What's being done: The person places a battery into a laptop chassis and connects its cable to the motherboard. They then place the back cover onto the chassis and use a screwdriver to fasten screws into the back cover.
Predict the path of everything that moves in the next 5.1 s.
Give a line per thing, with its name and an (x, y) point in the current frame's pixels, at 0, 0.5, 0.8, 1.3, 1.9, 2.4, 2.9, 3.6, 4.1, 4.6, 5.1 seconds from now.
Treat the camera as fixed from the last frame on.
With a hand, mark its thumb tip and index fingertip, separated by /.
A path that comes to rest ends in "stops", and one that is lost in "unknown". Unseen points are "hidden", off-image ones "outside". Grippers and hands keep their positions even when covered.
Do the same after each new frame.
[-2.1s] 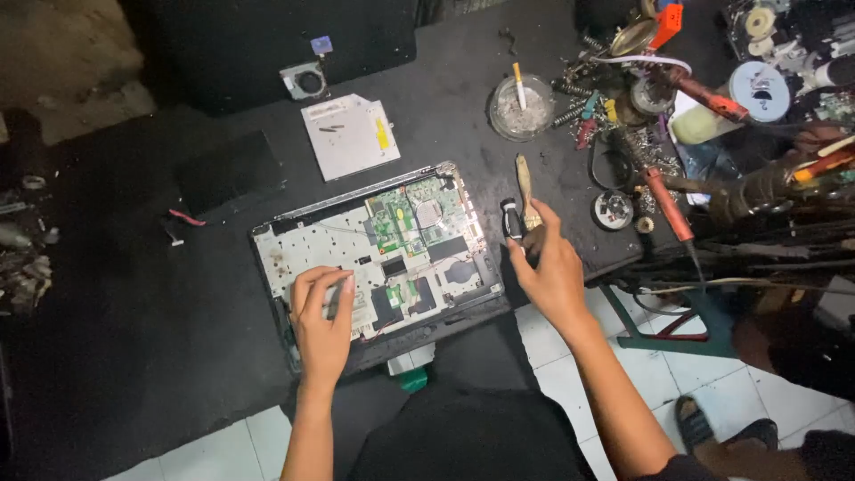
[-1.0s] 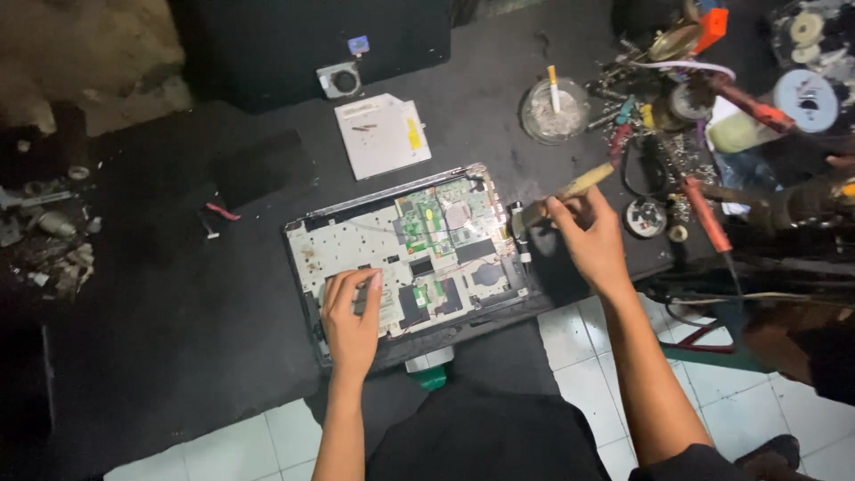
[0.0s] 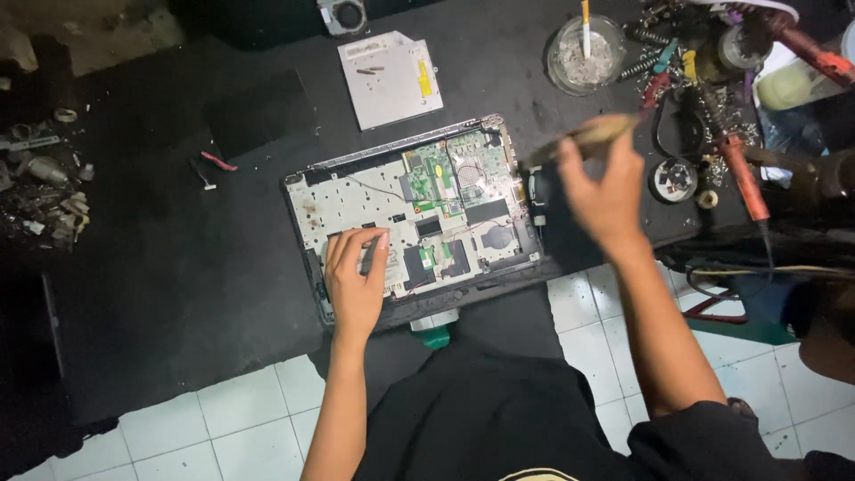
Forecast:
left hand: (381, 237)/(388, 231) (383, 236)/(389, 233) (383, 237)/(389, 232) (414, 221)/(418, 212) (456, 201)/(455, 168) (448, 209)/(455, 179) (448, 225)/(455, 185) (456, 226)/(454, 185) (460, 228)/(454, 184) (457, 230)/(454, 186) (457, 223)/(453, 185)
right hand: (562, 141)/(582, 125) (514, 173)/(521, 172) (480, 183)/(489, 181) (489, 159)/(490, 152) (482, 164)/(479, 153) (484, 160)/(481, 151) (475, 160)/(468, 151) (484, 168)/(473, 159) (486, 164)/(489, 145) (493, 181)/(491, 156) (492, 184)/(490, 182)

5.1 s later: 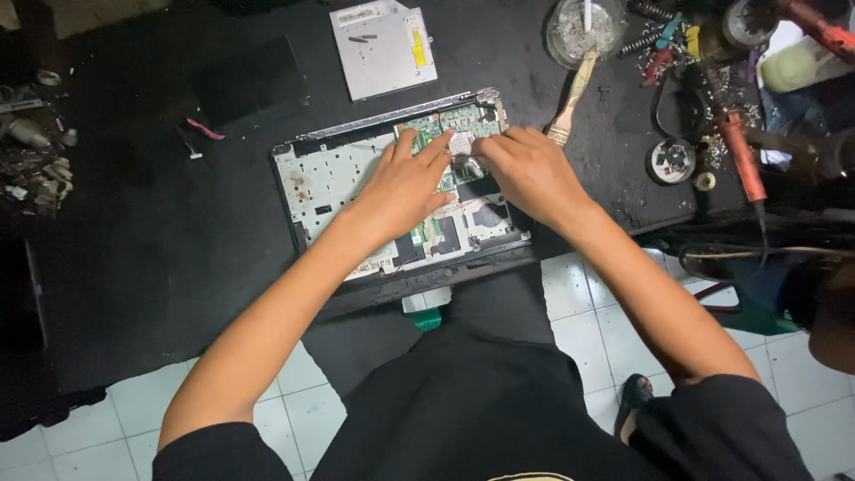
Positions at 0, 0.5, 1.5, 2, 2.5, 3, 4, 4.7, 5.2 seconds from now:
left hand: (448, 197)/(445, 157) (445, 191)/(444, 160) (442, 166)/(435, 166) (446, 171)/(448, 144) (448, 172)/(448, 140) (447, 167)/(447, 141) (456, 165)/(453, 166) (449, 165)/(448, 164) (373, 227)/(381, 212)
right hand: (485, 157)/(483, 155) (493, 156)/(485, 159) (501, 149)/(477, 138) (497, 142)/(471, 132) (500, 138)/(480, 132) (493, 158)/(489, 146) (510, 161)/(489, 161) (508, 167)/(484, 160) (463, 105)/(453, 98)

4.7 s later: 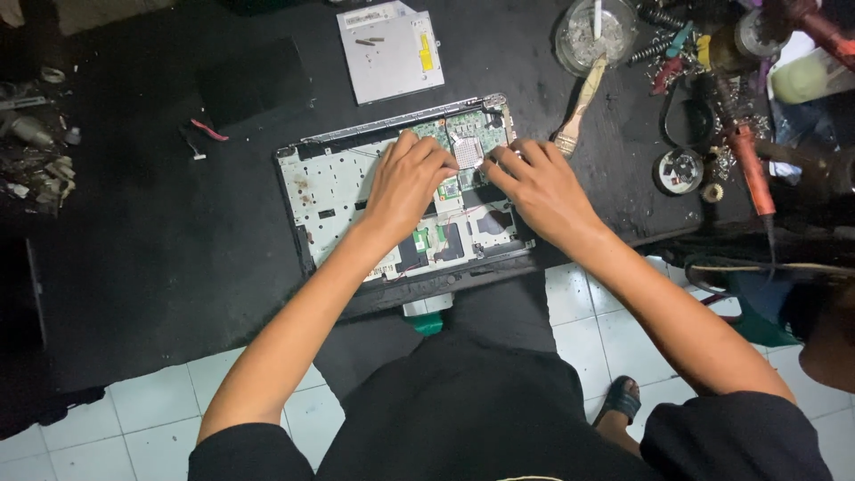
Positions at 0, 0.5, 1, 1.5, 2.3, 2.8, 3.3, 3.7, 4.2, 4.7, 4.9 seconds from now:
black laptop battery with red cable: (254, 80) (254, 80) (251, 93) (234, 73) (368, 232) (363, 231) stops
left hand: (454, 172)/(452, 171) (375, 234)/(384, 220) (370, 240)/(375, 232) (366, 238)/(377, 230) (331, 249)/(308, 228) (316, 239)/(299, 216) (318, 243)/(300, 223) (342, 243)/(335, 211) (410, 268)/(395, 218) (404, 262)/(389, 214) (404, 264)/(393, 216)
right hand: (513, 175)/(489, 168) (469, 112)/(459, 105) (262, 113)/(228, 34) (238, 74)/(253, 54) (422, 233)/(426, 193) (400, 216)/(395, 186) (405, 225)/(401, 191) (398, 222)/(403, 195) (444, 187)/(470, 168) (430, 197)/(435, 182) (431, 195)/(432, 181)

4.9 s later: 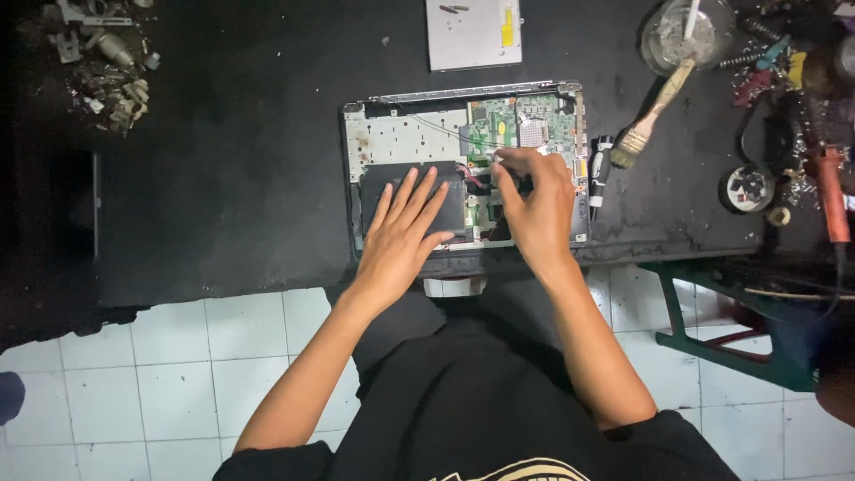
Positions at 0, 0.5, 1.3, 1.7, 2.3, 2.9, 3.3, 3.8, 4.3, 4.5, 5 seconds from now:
black laptop battery with red cable: (414, 200) (415, 199) (414, 197) (414, 195) (416, 194) (419, 195) (434, 200) stops
left hand: (453, 234)/(451, 184) (455, 233)/(452, 187) (455, 233)/(452, 187) (454, 232)/(452, 184) (454, 232)/(452, 184) (453, 230)/(451, 193) (474, 162)/(475, 156) (470, 163)/(470, 160) stops
right hand: (494, 169)/(498, 155) (485, 178)/(487, 173) (483, 172)/(489, 172) (484, 172)/(488, 170) (484, 171)/(488, 170) (485, 167)/(488, 164) (500, 164)/(493, 155) (500, 166)/(501, 165) stops

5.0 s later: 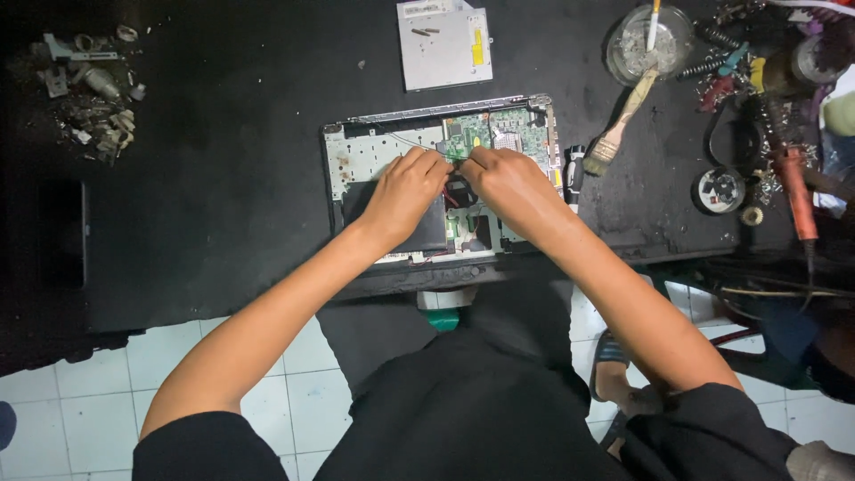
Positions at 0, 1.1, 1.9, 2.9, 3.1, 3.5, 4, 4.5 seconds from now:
left hand: (443, 176)/(444, 174) (436, 233)/(427, 186) (438, 228)/(433, 195) stops
right hand: (479, 175)/(475, 174) (629, 124)/(650, 130) (545, 146)/(552, 134) (554, 169)/(532, 156) stops

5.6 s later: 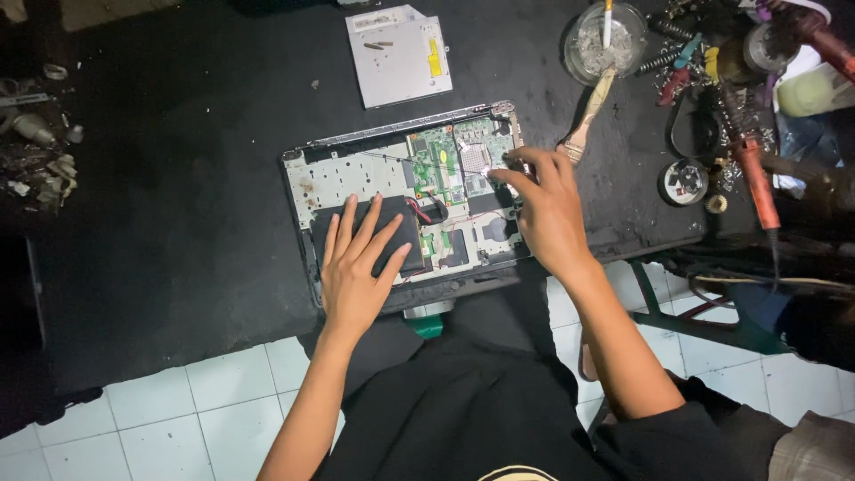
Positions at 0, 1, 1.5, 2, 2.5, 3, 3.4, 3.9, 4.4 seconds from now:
wooden-handled paintbrush: (586, 116) (610, 93) (546, 132) (515, 130) (486, 113) (373, 108) (283, 175) (484, 101) (530, 126)
left hand: (409, 248)/(404, 219) (405, 247)/(402, 221) (404, 248)/(401, 222) (403, 247)/(401, 223) (399, 244)/(399, 222) (397, 243)/(394, 222) (395, 246)/(391, 231) (392, 247)/(394, 225) (392, 245)/(395, 223)
right hand: (535, 189)/(495, 178) (602, 107)/(609, 111) (525, 121)/(535, 110) (499, 128)/(508, 120) (480, 121)/(487, 101) (346, 126)/(359, 119) (283, 176)/(266, 154) (454, 126)/(470, 97) (548, 148)/(552, 127)

